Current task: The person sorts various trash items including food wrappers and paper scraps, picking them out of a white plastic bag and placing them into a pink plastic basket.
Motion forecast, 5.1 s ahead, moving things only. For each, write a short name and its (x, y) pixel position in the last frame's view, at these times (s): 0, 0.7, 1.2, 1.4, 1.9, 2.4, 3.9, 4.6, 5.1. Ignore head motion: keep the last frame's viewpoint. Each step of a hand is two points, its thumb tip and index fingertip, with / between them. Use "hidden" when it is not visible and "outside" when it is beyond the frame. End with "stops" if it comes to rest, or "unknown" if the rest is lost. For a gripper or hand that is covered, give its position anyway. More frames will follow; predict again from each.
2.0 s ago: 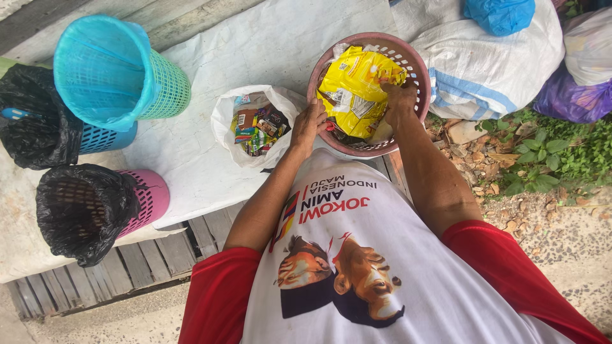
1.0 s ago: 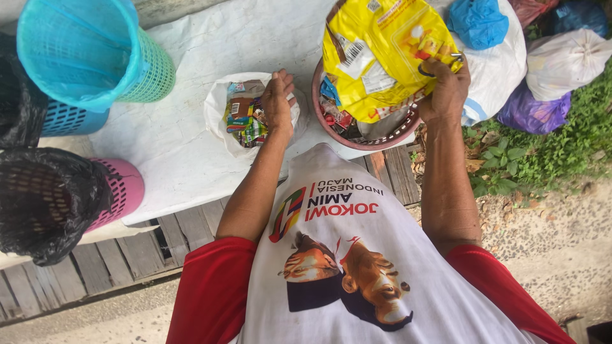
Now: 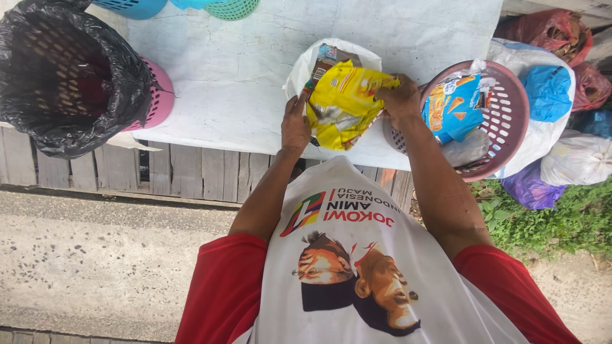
large yellow snack bag: (346, 103) (357, 86) (356, 99) (348, 102) (349, 117) (344, 125) (315, 94) stops
blue sea salt chip bag: (454, 108) (454, 108) (454, 108) (454, 108) (454, 108) (454, 108) (454, 108) (489, 117) (492, 117)
white plastic bag filled with wrappers: (330, 84) (353, 83) (362, 95) (362, 96) (352, 106) (362, 100) (339, 98) stops
left hand: (303, 120)/(303, 94) (346, 113)/(346, 92) (354, 134)/(366, 124) (348, 136)/(352, 132) (358, 139)/(371, 103) (353, 133)/(365, 106) (441, 106)/(438, 102) (443, 110)/(425, 109) (440, 107)/(419, 107)
right hand: (376, 92)/(381, 81) (395, 112)/(406, 107) (402, 120)/(405, 118) (403, 119)/(407, 117) (392, 113)/(403, 107) (418, 97)/(422, 91) (467, 131)/(471, 128) (455, 127)/(449, 129) (463, 105)/(486, 91)

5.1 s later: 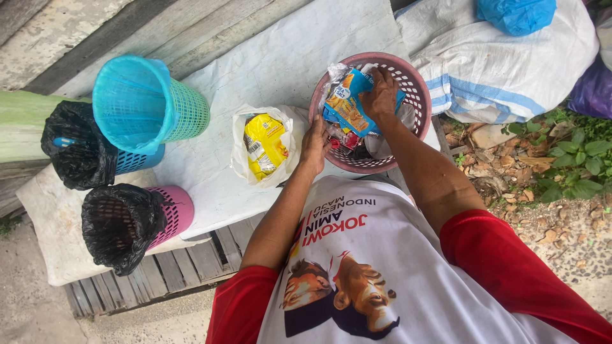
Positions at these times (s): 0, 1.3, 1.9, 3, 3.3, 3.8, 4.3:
blue sea salt chip bag: (356, 101) (312, 110) (231, 159) (245, 151) (247, 142) (253, 145) (237, 156)
white plastic bag filled with wrappers: (268, 145) (268, 145) (256, 142) (262, 138) (274, 137) (270, 144) (247, 153)
left hand: (316, 117)/(321, 118) (252, 117)/(252, 106) (234, 176)/(227, 164) (229, 175)/(203, 163) (268, 168)/(266, 153) (268, 174)/(270, 159) (266, 137)/(269, 130)
right hand: (362, 93)/(374, 68) (341, 93)/(335, 83) (246, 148)/(245, 132) (267, 150)/(265, 137) (290, 173)/(285, 160) (290, 172)/(288, 171) (298, 145)/(292, 140)

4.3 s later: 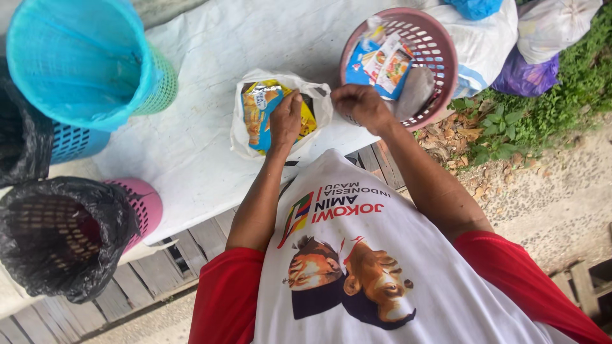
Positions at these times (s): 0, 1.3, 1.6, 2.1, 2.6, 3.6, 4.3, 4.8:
bunch of blue and white food wrappers: (382, 65) (354, 87) (350, 84) (351, 77) (359, 78) (264, 101) (262, 136) (260, 112)
white plastic bag filled with wrappers: (279, 115) (279, 115) (279, 115) (279, 115) (279, 115) (279, 115) (258, 121) (258, 112)
left hand: (299, 97)/(297, 91) (336, 84)/(322, 77) (339, 88)/(325, 79) (344, 84)/(331, 75) (347, 73)/(340, 65) (257, 104)/(249, 95) (255, 138)/(254, 129) (251, 113)/(237, 99)
right hand: (341, 104)/(333, 99) (374, 84)/(383, 66) (367, 88)/(371, 64) (362, 99)/(369, 58) (371, 75)/(372, 74) (282, 104)/(279, 95) (292, 126)/(293, 120) (289, 109)/(291, 93)

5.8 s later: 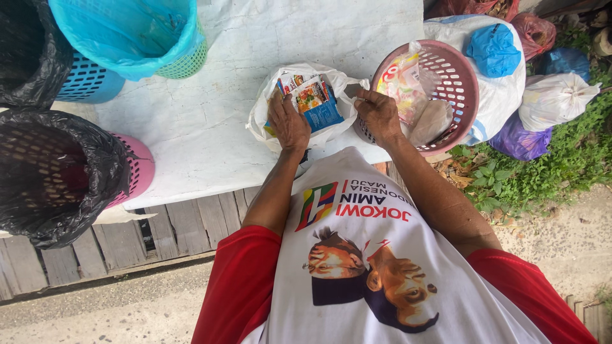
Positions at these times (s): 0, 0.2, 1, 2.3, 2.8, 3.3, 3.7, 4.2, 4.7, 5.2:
clear and yellow wrapper with red logo: (403, 87) (403, 87) (403, 87) (404, 90) (430, 77) (354, 70) (286, 64) (286, 108) (284, 115) (281, 117)
white plastic bag filled with wrappers: (305, 107) (306, 106) (281, 108) (281, 108) (281, 108) (281, 108) (287, 111) (301, 103) (303, 107) (296, 106)
left hand: (301, 112)/(287, 92) (321, 131)/(316, 116) (385, 78)/(386, 76) (389, 93)/(378, 86) (399, 99)/(387, 74) (307, 82)/(302, 74) (255, 127)/(251, 118) (252, 131)/(240, 112) (262, 136)/(249, 111) (259, 140)/(250, 113)
right hand: (357, 104)/(356, 93) (358, 104)/(357, 95) (443, 102)/(444, 97) (423, 81)/(421, 79) (455, 76)/(455, 64) (378, 92)/(378, 81) (311, 85)/(312, 75) (315, 110)/(312, 104) (308, 124)/(302, 95) (292, 141)/(281, 126)

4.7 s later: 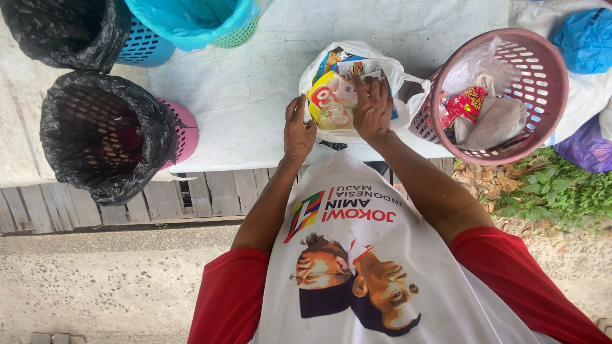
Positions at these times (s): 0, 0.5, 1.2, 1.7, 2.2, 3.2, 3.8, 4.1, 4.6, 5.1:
small crumpled white plastic bag: (496, 121) (496, 121) (496, 121) (496, 121) (496, 121) (458, 129) (492, 113) (488, 111) (467, 93) (348, 85)
white plastic bag filled with wrappers: (356, 93) (349, 94) (349, 88) (353, 92) (365, 95) (365, 95) (365, 95) (365, 95) (365, 95) (334, 91)
left hand: (311, 119)/(302, 92) (307, 123)/(302, 94) (308, 121)/(303, 91) (314, 121)/(308, 91) (405, 102)/(401, 85) (443, 99)/(435, 114) (453, 105)/(437, 103) (457, 114)/(454, 95) (406, 80)/(400, 60) (302, 112)/(299, 94)
right hand: (358, 111)/(357, 81) (337, 126)/(327, 110) (338, 126)/(326, 106) (365, 84)/(379, 65) (465, 99)/(466, 87) (480, 120)/(475, 114) (528, 118)/(533, 102) (518, 119)/(540, 91) (483, 101)/(485, 81) (371, 89)/(372, 76)

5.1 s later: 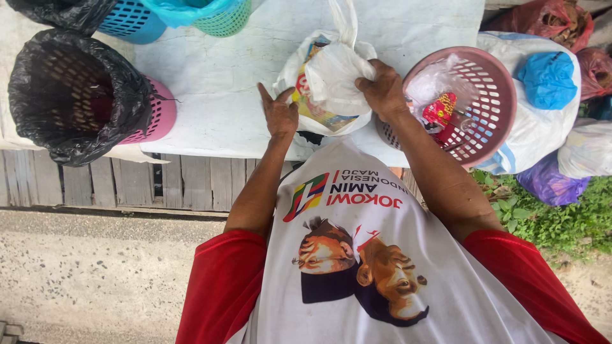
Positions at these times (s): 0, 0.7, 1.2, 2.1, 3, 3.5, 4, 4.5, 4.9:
small crumpled white plastic bag: (337, 76) (322, 97) (328, 98) (327, 106) (380, 92) stops
red patterned wrapper: (440, 109) (440, 109) (440, 109) (440, 109) (440, 109) (440, 109) (428, 93) (420, 97) (413, 95)
white plastic bag filled with wrappers: (325, 86) (335, 82) (336, 79) (349, 85) (385, 78) stops
left hand: (294, 105)/(292, 87) (298, 113)/(295, 92) (318, 104)/(319, 86) (333, 137)/(338, 121) (440, 89)/(430, 101) (423, 81)/(415, 89) (413, 98)/(409, 83) (400, 109)/(390, 96) (387, 95)/(381, 94)
right hand: (358, 83)/(360, 71) (339, 109)/(347, 82) (353, 96)/(355, 84) (378, 115)/(385, 105) (487, 112)/(487, 106) (457, 104)/(453, 103) (430, 108)/(435, 107) (423, 108)/(432, 100) (419, 105)/(425, 97)

